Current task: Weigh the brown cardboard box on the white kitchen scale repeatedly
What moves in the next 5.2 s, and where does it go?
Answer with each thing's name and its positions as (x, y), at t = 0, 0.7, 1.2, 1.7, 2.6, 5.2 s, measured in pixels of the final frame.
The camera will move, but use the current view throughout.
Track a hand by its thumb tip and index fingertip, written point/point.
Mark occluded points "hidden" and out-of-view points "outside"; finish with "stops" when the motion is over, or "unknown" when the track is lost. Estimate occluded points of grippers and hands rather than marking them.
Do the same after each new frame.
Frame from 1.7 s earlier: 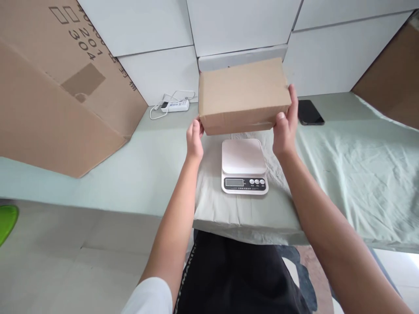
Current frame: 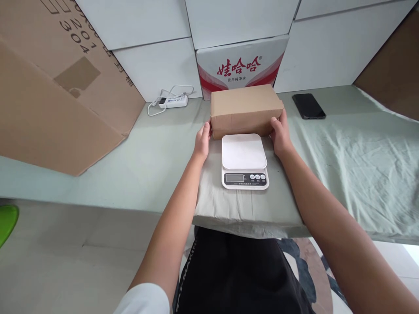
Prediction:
small brown cardboard box: (245, 111) (256, 130) (256, 129) (249, 87) (244, 111) (245, 111)
left hand: (206, 121)/(217, 119) (194, 157)/(212, 140) (196, 159)/(211, 142) (199, 117)/(208, 108) (204, 120)/(213, 120) (216, 133)/(216, 119)

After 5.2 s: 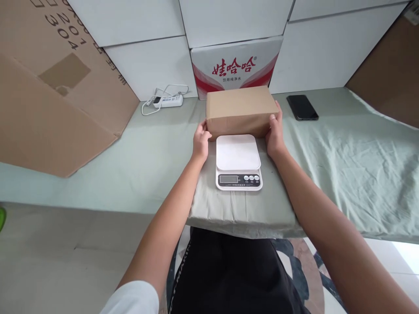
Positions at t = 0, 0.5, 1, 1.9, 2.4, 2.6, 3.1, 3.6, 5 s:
small brown cardboard box: (240, 112) (241, 113) (241, 108) (246, 133) (258, 101) (242, 94) (240, 112) (242, 106) (254, 90)
left hand: (211, 134)/(211, 119) (201, 130)/(196, 115) (211, 136)/(215, 123) (208, 165)/(209, 141) (209, 145)/(206, 122) (212, 123)/(208, 108) (212, 129)/(211, 116) (215, 126)/(213, 112) (202, 134)/(202, 112)
right hand: (270, 116)/(272, 101) (276, 116)/(283, 103) (268, 121)/(270, 102) (275, 155)/(291, 127) (297, 130)/(325, 92) (276, 104)/(287, 80) (264, 120)/(277, 102) (263, 120)/(279, 97) unknown

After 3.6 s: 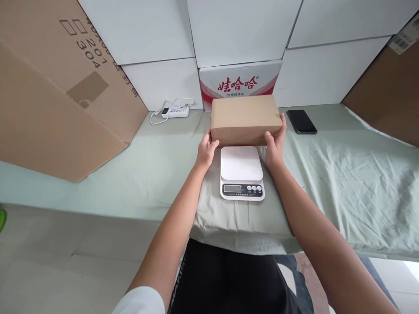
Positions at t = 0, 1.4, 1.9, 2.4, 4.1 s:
small brown cardboard box: (245, 120) (257, 109) (245, 123) (243, 123) (250, 112)
left hand: (220, 138)/(218, 125) (209, 147)/(209, 127) (217, 139)/(215, 127) (214, 136)/(212, 128) (199, 143)/(207, 134)

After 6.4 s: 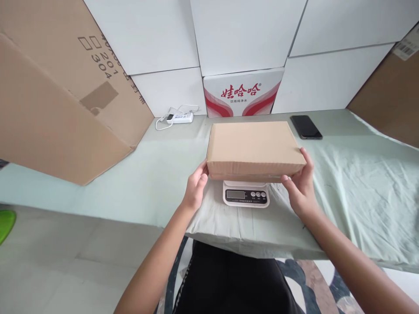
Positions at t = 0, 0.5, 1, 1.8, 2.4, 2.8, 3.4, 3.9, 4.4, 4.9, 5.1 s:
small brown cardboard box: (253, 152) (252, 115) (247, 128) (244, 130) (255, 139) (254, 149) (257, 106) (249, 127) (247, 129) (257, 129) (260, 145)
left hand: (205, 171)/(214, 157) (198, 143)/(207, 133) (217, 137)/(220, 136) (211, 136)/(215, 135) (209, 162)/(215, 144) (209, 169)/(215, 155) (208, 132)/(215, 119) (219, 135)/(220, 133) (219, 137)/(219, 133) (214, 153)/(216, 135) (214, 173)/(217, 152)
right hand: (279, 178)/(301, 147) (285, 147)/(306, 107) (264, 138)/(277, 118) (262, 143)/(275, 120) (280, 164)/(303, 125) (281, 171)/(303, 139) unknown

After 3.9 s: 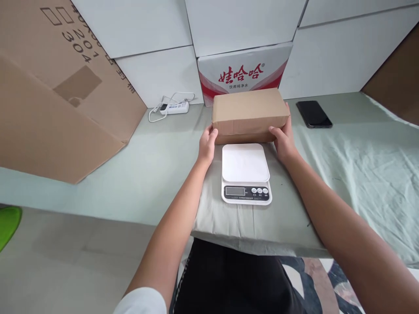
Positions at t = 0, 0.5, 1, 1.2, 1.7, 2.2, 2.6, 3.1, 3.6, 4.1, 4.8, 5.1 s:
small brown cardboard box: (249, 115) (247, 118) (259, 118) (262, 136) (257, 142) (244, 110) (246, 117) (245, 117) (255, 128) (255, 140) (252, 99) (247, 115)
left hand: (216, 126)/(218, 124) (216, 128)/(217, 123) (209, 147)/(212, 125) (210, 169)/(214, 145) (202, 168)/(205, 149) (210, 121)/(216, 122) (213, 123)/(220, 125) (209, 125)/(216, 125) (203, 155)/(213, 139) (204, 166)/(212, 149) (207, 122)/(215, 115) (211, 126)/(217, 123)
right hand: (267, 128)/(276, 104) (269, 129)/(284, 104) (285, 143)/(316, 96) (287, 166)/(324, 121) (292, 169)/(317, 131) (268, 122)/(286, 89) (265, 127)/(280, 104) (266, 130)/(280, 106) (289, 155)/(311, 114) (290, 167)/(308, 134) (285, 116)/(301, 84) (272, 124)/(283, 104)

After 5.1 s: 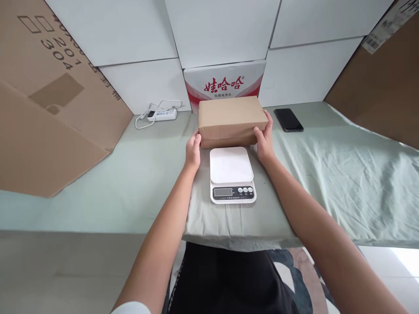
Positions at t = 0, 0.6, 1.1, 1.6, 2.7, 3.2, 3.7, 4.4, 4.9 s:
small brown cardboard box: (231, 121) (230, 125) (232, 116) (240, 146) (233, 122) (231, 125) (233, 115) (241, 142) (234, 104)
left hand: (198, 132)/(204, 129) (188, 130)/(192, 128) (198, 134)/(203, 131) (196, 174)/(200, 157) (202, 133)/(206, 128) (195, 133)/(197, 130) (200, 134)/(203, 124) (197, 171)/(201, 152) (195, 130)/(200, 122)
right hand: (253, 129)/(262, 111) (260, 130)/(268, 114) (261, 129)/(261, 107) (278, 163)/(281, 138) (259, 131)/(262, 112) unknown

